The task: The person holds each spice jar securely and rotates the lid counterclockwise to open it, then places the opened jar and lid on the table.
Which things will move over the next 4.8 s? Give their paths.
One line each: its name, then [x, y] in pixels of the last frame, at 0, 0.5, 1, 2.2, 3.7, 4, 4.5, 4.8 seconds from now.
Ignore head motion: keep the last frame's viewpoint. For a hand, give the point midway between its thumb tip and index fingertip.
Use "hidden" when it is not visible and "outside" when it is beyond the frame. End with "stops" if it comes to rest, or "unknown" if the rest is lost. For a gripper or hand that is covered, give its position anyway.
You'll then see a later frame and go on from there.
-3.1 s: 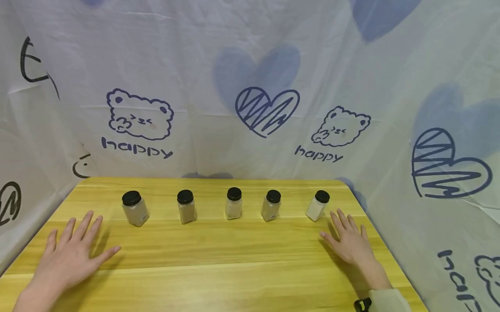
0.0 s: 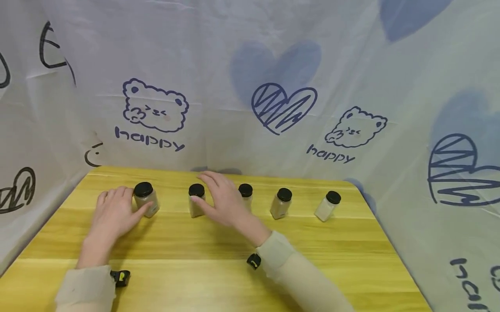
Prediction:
right hand: [196, 185] [165, 185] [154, 184] [146, 188] stops

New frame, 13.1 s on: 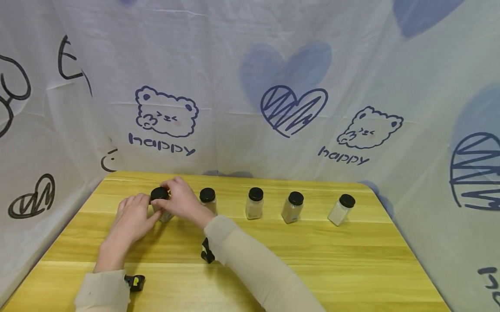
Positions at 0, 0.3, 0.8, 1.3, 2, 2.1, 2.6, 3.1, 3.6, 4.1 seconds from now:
black spice jar lid: [159, 194] [160, 194] [160, 194] [160, 194] [159, 193] [159, 192] [166, 187] [172, 196] [172, 209] [169, 231]
right hand: [160, 193] [160, 191] [159, 190] [159, 192] [159, 189] [159, 188] [165, 182] [169, 191] [172, 208] [170, 229]

